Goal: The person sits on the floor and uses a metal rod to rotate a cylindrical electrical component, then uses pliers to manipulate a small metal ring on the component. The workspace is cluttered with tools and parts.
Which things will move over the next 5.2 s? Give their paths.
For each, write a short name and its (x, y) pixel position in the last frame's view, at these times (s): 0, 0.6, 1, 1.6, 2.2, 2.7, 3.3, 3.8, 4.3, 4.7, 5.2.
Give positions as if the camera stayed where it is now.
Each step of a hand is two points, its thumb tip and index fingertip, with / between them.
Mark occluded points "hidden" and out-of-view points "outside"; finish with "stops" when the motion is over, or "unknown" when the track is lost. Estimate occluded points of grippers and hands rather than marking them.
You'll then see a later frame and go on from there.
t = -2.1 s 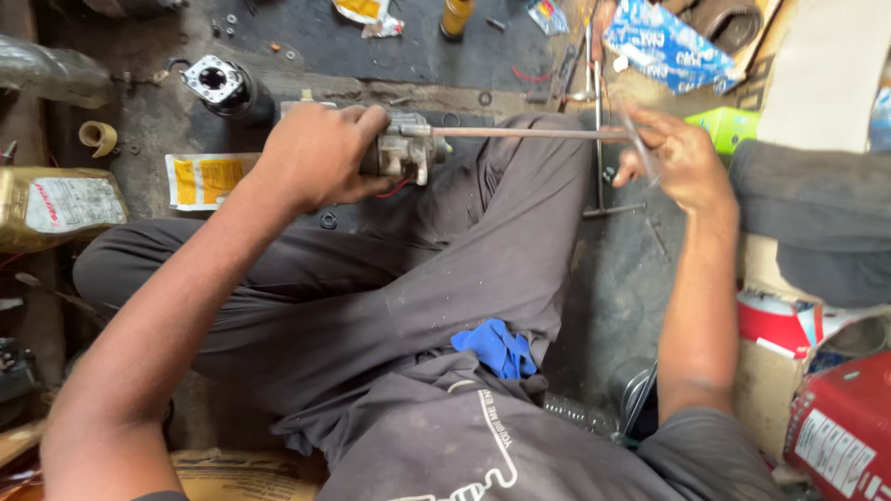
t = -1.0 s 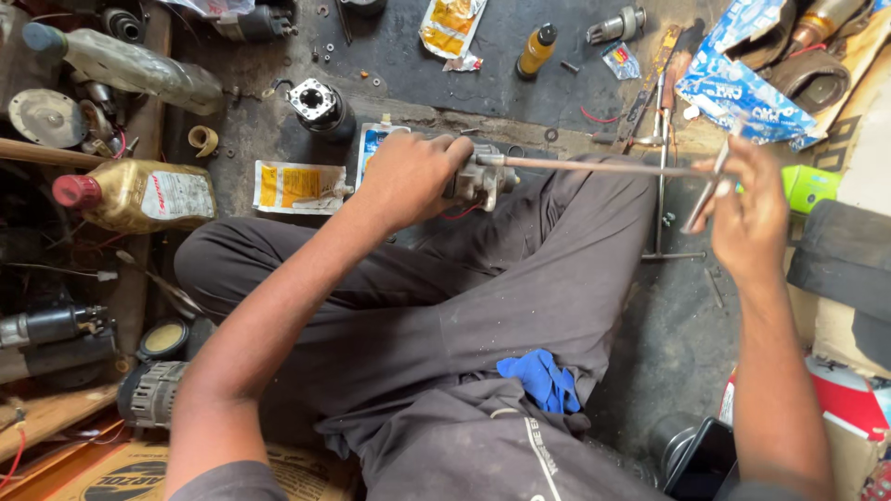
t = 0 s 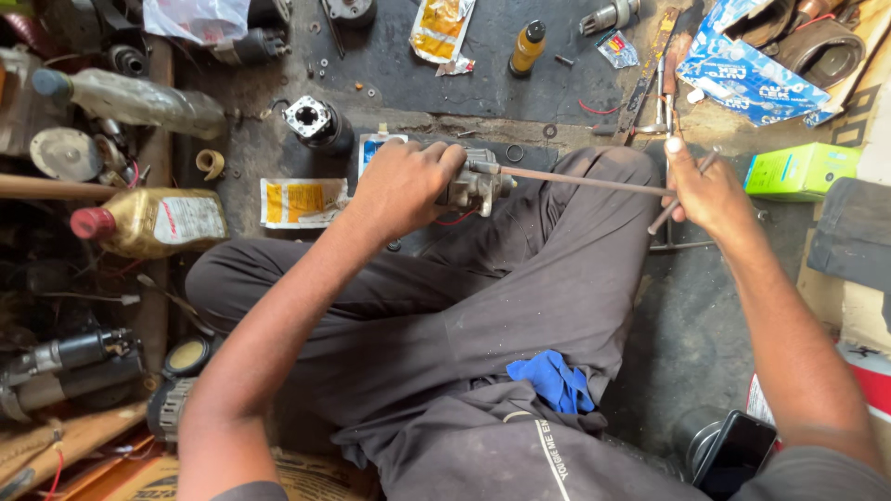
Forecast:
starter motor with solenoid and red wire: (462, 181) (472, 175) (468, 179) (470, 187) (479, 187) (478, 177) (487, 180) (472, 186) stops
rusty T-handle socket wrench: (585, 182) (606, 185) (583, 175) (589, 194) (591, 195) (593, 184) (605, 185) (593, 187) (617, 185) (597, 188) (591, 189)
left hand: (442, 205)/(447, 163) (450, 192)/(462, 158) (448, 190)/(455, 157) (458, 188)/(467, 161) (454, 187)/(470, 159) (462, 188)/(479, 144) (459, 199)/(476, 162) (458, 195)/(469, 162) (463, 182)/(481, 148) (463, 183)/(479, 149) (460, 187)/(470, 149)
right hand: (676, 143)/(672, 194) (726, 157)/(699, 164) (661, 192)/(695, 157) (673, 214)/(681, 216) (661, 187)/(668, 229) (695, 216)/(729, 178) (677, 199)/(676, 203) (698, 163)/(673, 206) (751, 151)/(706, 189) (693, 217)/(703, 194) (657, 207)/(668, 209)

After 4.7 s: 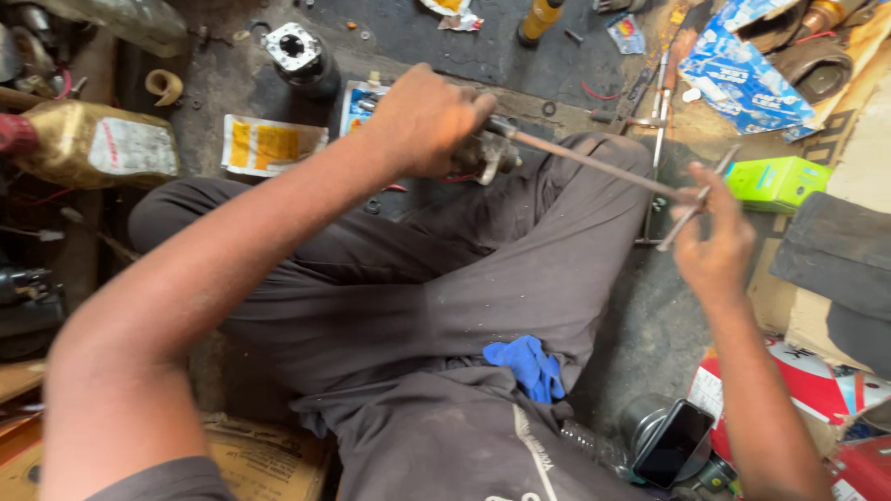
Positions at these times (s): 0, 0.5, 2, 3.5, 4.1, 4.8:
right hand: (690, 204)/(704, 180) (652, 190)/(662, 194) (648, 206)/(659, 197) (701, 208)/(734, 196) (655, 186)/(678, 211) (636, 211)/(669, 228)

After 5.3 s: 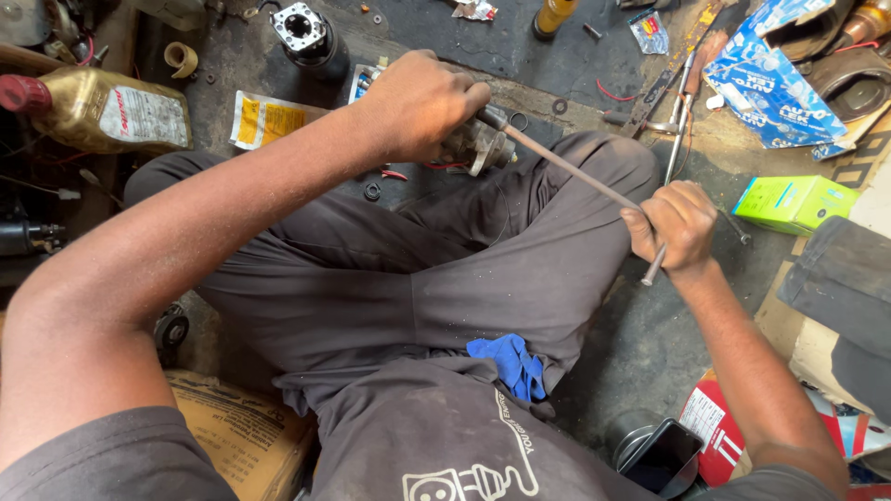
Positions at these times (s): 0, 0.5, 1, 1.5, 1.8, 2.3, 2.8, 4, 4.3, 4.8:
rusty T-handle socket wrench: (574, 171) (580, 161) (567, 201) (561, 196) (574, 192) (579, 190) (582, 184) (558, 189) (558, 208) (554, 189)
left hand: (440, 129)/(463, 99) (445, 129)/(462, 92) (464, 156)/(460, 89) (460, 159)/(458, 91) (461, 150)/(462, 93) (461, 147)/(468, 95) (449, 135)/(466, 95) (447, 125)/(462, 85) (462, 153)/(461, 91) (448, 164)/(462, 94)
right hand: (623, 204)/(650, 217) (640, 198)/(667, 218) (615, 239)/(640, 251) (610, 228)/(638, 222) (668, 189)/(647, 219) (679, 225)/(682, 210) (704, 219)/(677, 217) (614, 226)/(635, 252) (609, 250)/(632, 264) (614, 224)/(644, 227)

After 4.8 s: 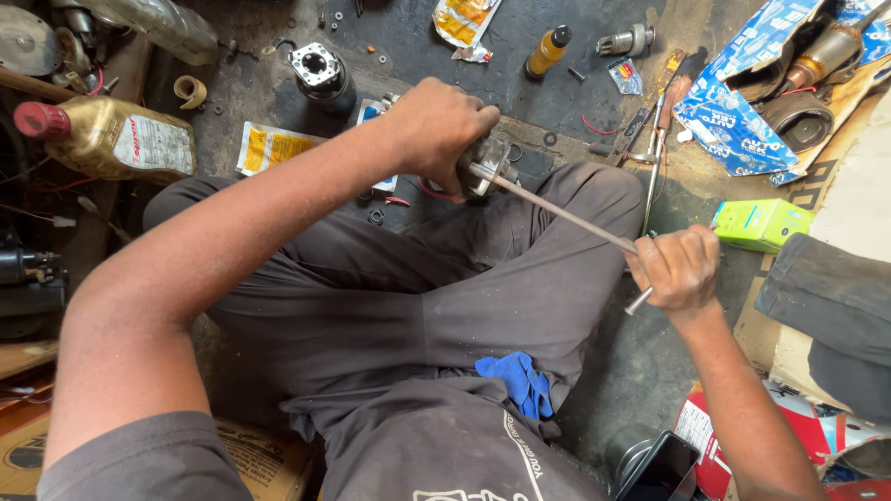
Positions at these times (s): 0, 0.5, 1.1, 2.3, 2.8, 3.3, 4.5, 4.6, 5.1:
starter motor with solenoid and red wire: (480, 156) (443, 142) (443, 138) (458, 150) (477, 131) (502, 181) (484, 189) (492, 187) (482, 164)
rusty T-handle socket wrench: (560, 213) (561, 213) (571, 205) (662, 301) stops
left hand: (460, 191)/(474, 128) (463, 179)/(496, 134) (462, 182)/(491, 135) (500, 180)/(517, 153) (410, 259)/(412, 246) (461, 238)/(452, 205) (494, 239)/(463, 184) (492, 239)/(463, 185) (440, 211)/(452, 145)
right hand: (616, 245)/(644, 246) (611, 238)/(631, 248) (625, 224)/(645, 246) (569, 177)/(589, 149) (459, 139)/(479, 89) (481, 208)/(525, 186) (543, 225)/(561, 199) (531, 211)/(557, 176) (573, 227)/(611, 191)

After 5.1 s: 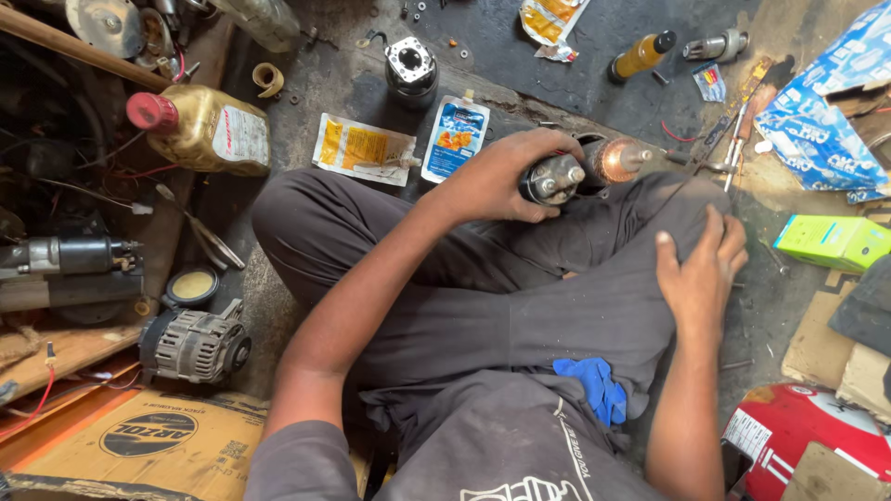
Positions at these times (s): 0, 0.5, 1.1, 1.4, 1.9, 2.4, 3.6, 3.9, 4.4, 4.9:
black cylindrical motor housing with brush holder: (411, 71) (410, 66) (441, 87) (575, 288) (600, 293) (568, 289) (559, 291) (562, 286) (569, 290) (558, 284)
chrome T-handle socket wrench: (746, 225) (746, 225) (746, 225) (746, 225) (746, 225) (746, 225) (780, 317) (647, 361) (745, 302) (726, 273)
left hand: (551, 217)/(577, 153) (431, 99)/(371, 58) (498, 120)/(416, 75) (598, 328)/(545, 274) (579, 270)/(589, 248) (565, 232)/(573, 250) (548, 236)/(553, 247) (544, 229)/(550, 239) (556, 240)/(565, 249) (557, 234)/(564, 245)
right hand: (665, 239)/(713, 207) (627, 237)/(637, 221) (621, 277)/(648, 238) (551, 366)/(587, 258) (574, 335)/(624, 272) (575, 320)/(599, 295) (775, 382)/(747, 358) outside/(645, 411) (730, 364)/(742, 346) (705, 326)/(725, 289)

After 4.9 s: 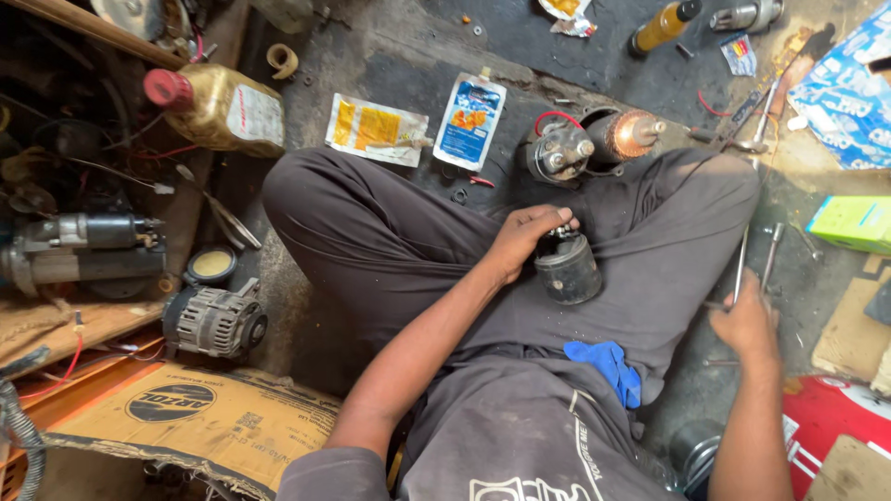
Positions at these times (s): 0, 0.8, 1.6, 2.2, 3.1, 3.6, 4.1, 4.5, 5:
black cylindrical motor housing with brush holder: (565, 264) (586, 273) (570, 263) (432, 53) (434, 71) stops
small metal ring: hidden hidden hidden hidden (581, 262) (588, 256) (580, 290) (573, 283) hidden
left hand: (564, 214)/(572, 226) (584, 257)/(582, 265) (575, 300)/(575, 230) (455, 85)/(425, 12) (561, 244)/(586, 231) (580, 253)/(584, 238) (587, 242)/(605, 249) (577, 241)/(597, 255) (578, 251)/(594, 252)
right hand: (719, 310)/(741, 271) (699, 88)/(703, 82) (756, 214)/(761, 209) (744, 232)/(751, 222) (582, 268)/(585, 248) (604, 271)/(607, 251) (586, 295)/(590, 283) (583, 290)/(585, 278) (588, 282)/(591, 272)

